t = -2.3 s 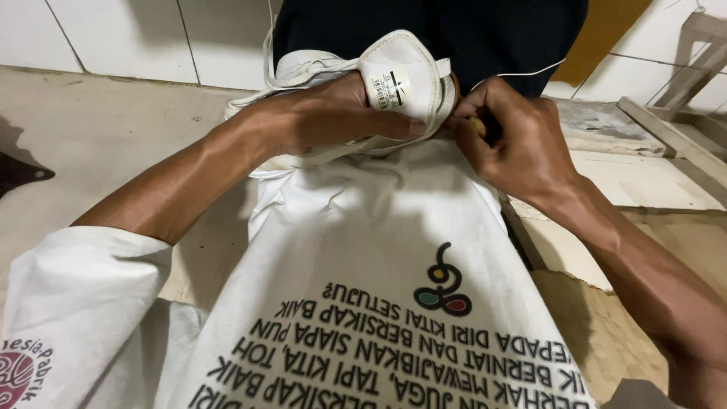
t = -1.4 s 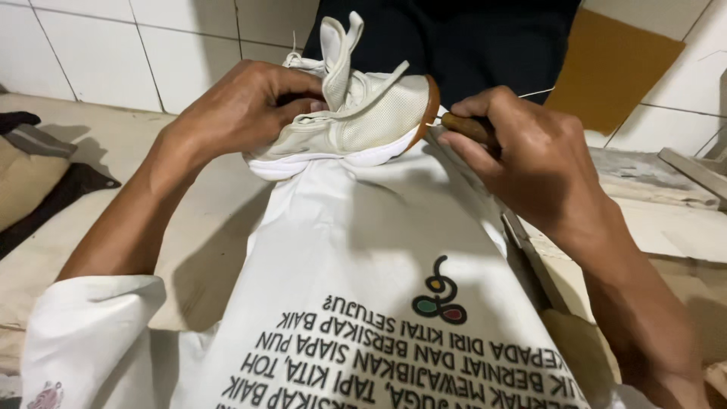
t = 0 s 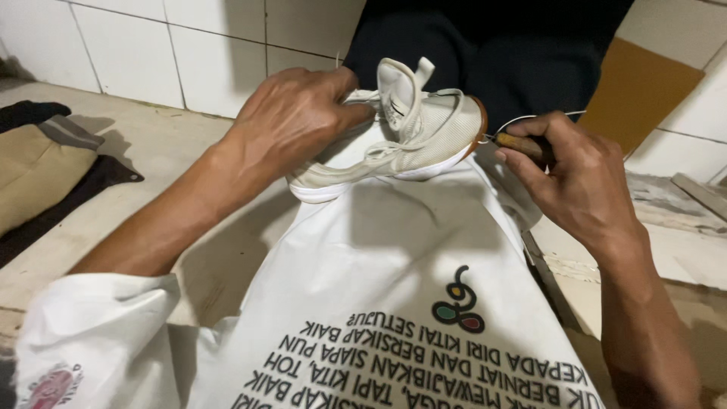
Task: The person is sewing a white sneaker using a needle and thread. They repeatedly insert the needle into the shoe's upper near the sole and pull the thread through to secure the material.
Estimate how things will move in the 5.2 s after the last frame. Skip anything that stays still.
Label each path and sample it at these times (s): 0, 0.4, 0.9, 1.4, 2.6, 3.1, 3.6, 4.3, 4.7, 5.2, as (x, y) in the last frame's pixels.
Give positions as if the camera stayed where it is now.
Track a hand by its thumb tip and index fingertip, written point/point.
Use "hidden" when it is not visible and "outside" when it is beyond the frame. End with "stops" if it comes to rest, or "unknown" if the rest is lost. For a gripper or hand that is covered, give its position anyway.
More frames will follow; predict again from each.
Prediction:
white sneaker: (384, 142) (391, 137) (386, 141) (392, 136) (391, 137) (415, 131) (427, 135) stops
wooden-handled sewing awl: (520, 144) (524, 144) (520, 143) (525, 142) (519, 137) (517, 150) (549, 138) (548, 133) (519, 136) (512, 135)
white sewing thread: (523, 118) (370, 101) (362, 108) (350, 60) (326, 105) (572, 101) (581, 92) (580, 82) (577, 93) (564, 99)
left hand: (337, 108)/(334, 124) (340, 101)/(346, 89) (348, 109)/(337, 104) (327, 89)/(368, 98) (318, 110)/(310, 122) (378, 145)/(387, 140) (444, 151)/(471, 134) (441, 136)/(446, 128) (451, 156)/(451, 127) (459, 165)/(465, 139)
right hand: (503, 162)/(517, 137) (506, 161)/(523, 135) (499, 163)/(519, 136) (504, 160)/(524, 135) (500, 156)/(507, 127) (500, 170)/(499, 143) (527, 158)/(538, 130) (523, 151)/(535, 130) (504, 153)/(501, 95) (497, 148)/(499, 88)

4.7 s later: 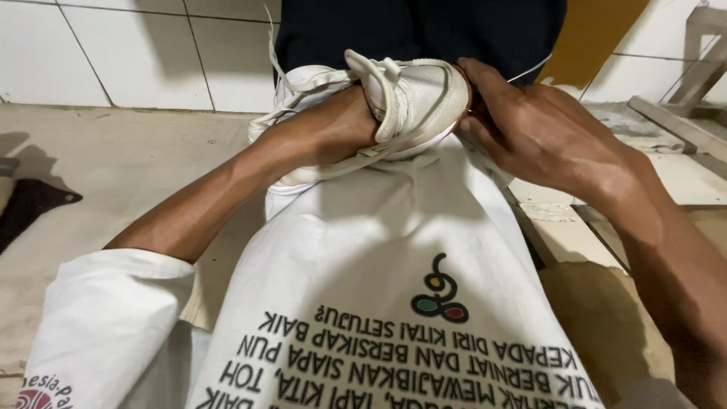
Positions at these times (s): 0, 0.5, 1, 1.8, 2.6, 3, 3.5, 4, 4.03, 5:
white sneaker: (384, 119) (385, 121) (380, 110) (385, 111) (375, 102) (353, 101) (358, 102) (371, 109) (372, 108) (407, 115)
wooden-handled sewing awl: (479, 114) (473, 114) (475, 104) (473, 106) (479, 100) (482, 88) (481, 92) (482, 103) (487, 105) (658, 135)
white sewing thread: (532, 69) (520, 74) (525, 66) (526, 68) (517, 69) (464, 88) (464, 92) (470, 99) (475, 101) (552, 117)
left hand: (413, 137)/(412, 110) (422, 144)/(426, 120) (404, 130)/(412, 117) (414, 129)/(411, 119) (380, 131)/(416, 109) (348, 108)/(361, 99) (352, 109)/(369, 109) (354, 129)/(347, 130) (359, 128)/(352, 128) (399, 120)/(401, 124)
right hand: (466, 131)/(459, 73) (459, 128)/(456, 67) (461, 117)/(464, 60) (472, 121)/(493, 116) (458, 108)/(471, 86) (488, 99)/(487, 98) (484, 105)/(485, 89) (477, 111)/(485, 91) (477, 113)/(486, 92) (624, 146)/(623, 130)

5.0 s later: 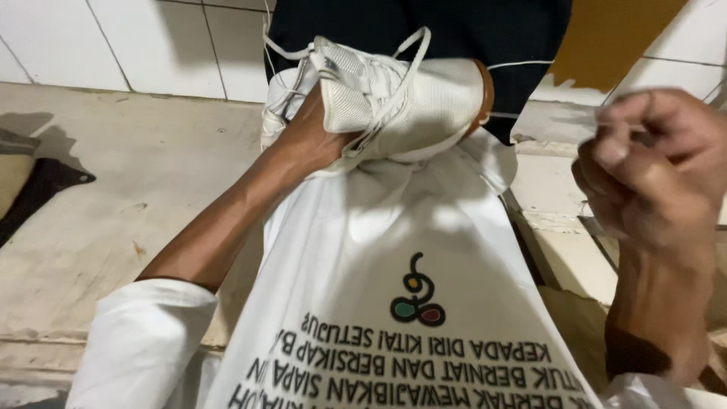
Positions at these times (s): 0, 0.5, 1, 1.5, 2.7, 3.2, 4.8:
white sneaker: (381, 111) (356, 102) (319, 108) (286, 123) (285, 88) (294, 100) (375, 147)
wooden-handled sewing awl: (636, 136) (580, 119) (570, 125) (510, 162) (693, 68) (544, 115) (617, 120)
white sewing thread: (528, 116) (493, 89) (472, 102) (454, 118) (479, 24) (468, 104) (514, 134)
left hand: (372, 116)/(375, 119) (345, 110)/(332, 122) (325, 121)/(323, 93) (293, 87)/(276, 114) (276, 105)/(284, 79) (276, 119)/(295, 94) (330, 139)/(340, 61)
right hand: (602, 148)/(600, 131) (543, 121)/(548, 93) (537, 150)/(524, 154) (512, 179)/(490, 169) (650, 74)/(669, 49) (510, 112)/(485, 109) (524, 157)/(546, 134)

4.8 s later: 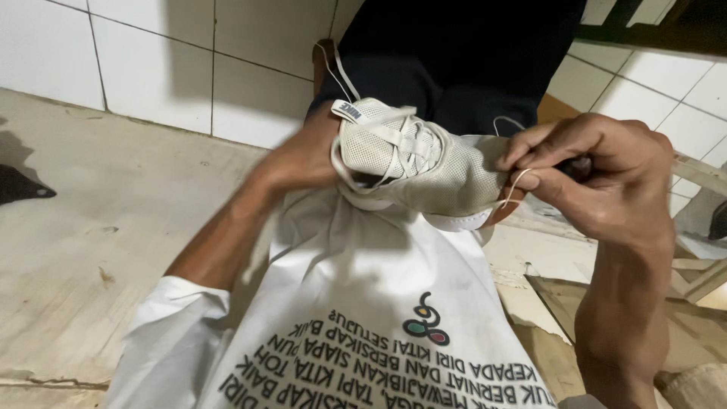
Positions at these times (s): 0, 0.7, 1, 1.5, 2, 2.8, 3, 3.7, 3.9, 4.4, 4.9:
white sneaker: (423, 168) (412, 170) (411, 171) (410, 182) (414, 173) (375, 144) (358, 140) (360, 136) (362, 138) (361, 143) (385, 156)
wooden-handled sewing awl: (574, 166) (555, 165) (547, 168) (539, 182) (548, 167) (482, 180) (465, 170) (459, 162) (460, 162) (470, 154) (469, 160)
white sewing thread: (511, 189) (497, 199) (499, 194) (495, 202) (506, 185) (460, 139) (460, 127) (462, 120) (465, 121) (479, 110) (486, 109)
left hand: (381, 172)/(399, 126) (300, 38)/(308, 65) (318, 33)/(322, 48) (315, 72)/(319, 84) (309, 105)/(313, 123) (414, 102)/(356, 117) (389, 99)/(333, 114) (385, 102)/(343, 113) (385, 105)/(347, 112) (338, 103)/(329, 121) (382, 153)/(386, 159)
right hand: (520, 186)/(534, 173) (511, 187)/(512, 172) (503, 188)/(508, 177) (503, 197)/(510, 187) (514, 183)/(523, 175) (462, 179)/(469, 178) (442, 169)/(449, 169) (439, 161)/(446, 163) (441, 160)/(447, 163) (445, 155)/(453, 155) (439, 161)/(447, 162)

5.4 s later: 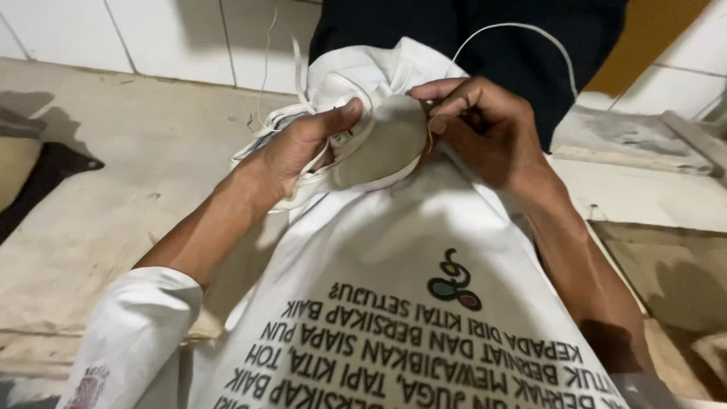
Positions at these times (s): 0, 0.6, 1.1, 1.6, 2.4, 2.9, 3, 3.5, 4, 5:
white sneaker: (358, 139) (354, 142) (350, 133) (344, 146) (344, 144) (348, 137) (346, 144) (381, 145) (376, 146) (374, 141)
wooden-handled sewing awl: (471, 116) (505, 136) (515, 118) (468, 160) (472, 159) (458, 117) (439, 118) (496, 113) (470, 99) (480, 108)
white sewing thread: (511, 25) (472, 110) (508, 12) (479, 34) (483, 30) (526, 22) stops
left hand: (363, 112)/(399, 127) (357, 98)/(394, 112) (369, 95)/(396, 107) (362, 105)/(398, 102) (361, 107)/(397, 97) (382, 102)/(408, 111) (376, 109)/(392, 107) (404, 105)/(423, 117) (428, 68)/(442, 115) (403, 72)/(425, 105)
right hand: (435, 122)/(442, 130) (466, 136)/(473, 137) (503, 133)/(505, 95) (459, 175)/(447, 147) (459, 164)/(441, 138) (422, 140)/(423, 86) (407, 142)/(400, 95) (459, 156)/(444, 99) (442, 113)/(426, 95) (491, 120)/(457, 92)

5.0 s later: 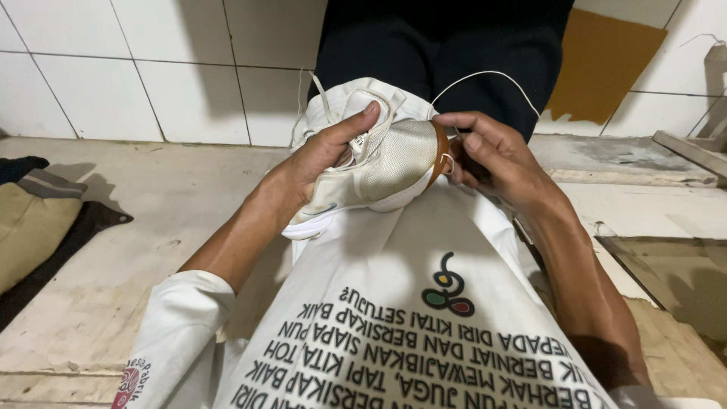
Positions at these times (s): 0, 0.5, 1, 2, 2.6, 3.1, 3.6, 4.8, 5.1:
wooden-handled sewing awl: (460, 136) (492, 168) (511, 135) (522, 151) (523, 206) (538, 144) (484, 174) (494, 164) (485, 163)
white sewing thread: (483, 73) (474, 160) (481, 88) (485, 99) (490, 105) (482, 108) stops
right hand: (469, 144)/(441, 125) (472, 181)/(465, 174) (522, 112)/(500, 144) (523, 131)/(518, 165) (539, 155)/(532, 189) (532, 147)/(528, 135) (461, 178)/(458, 167) (469, 165)/(466, 160) (457, 167)/(455, 160)

